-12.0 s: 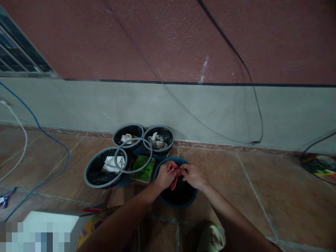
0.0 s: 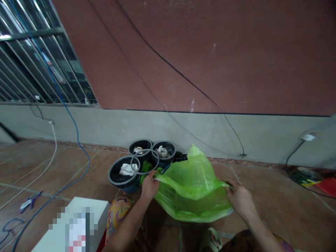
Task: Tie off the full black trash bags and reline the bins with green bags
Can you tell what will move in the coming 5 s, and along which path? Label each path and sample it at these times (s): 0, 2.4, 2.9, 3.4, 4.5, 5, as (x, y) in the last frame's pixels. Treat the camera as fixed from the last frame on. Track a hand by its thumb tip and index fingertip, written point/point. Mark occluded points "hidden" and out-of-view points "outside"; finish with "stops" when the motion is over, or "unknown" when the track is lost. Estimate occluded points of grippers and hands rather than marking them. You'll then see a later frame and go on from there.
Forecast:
green plastic bag: (192, 188) (176, 187) (176, 199) (178, 193) (181, 193) (180, 191)
left hand: (155, 182)/(157, 173) (166, 177)/(162, 172) unknown

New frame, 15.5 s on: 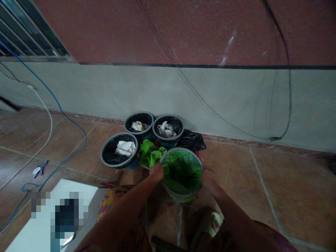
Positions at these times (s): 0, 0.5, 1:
left hand: (161, 170)/(161, 169) (175, 193)/(176, 192) (174, 194)/(173, 196)

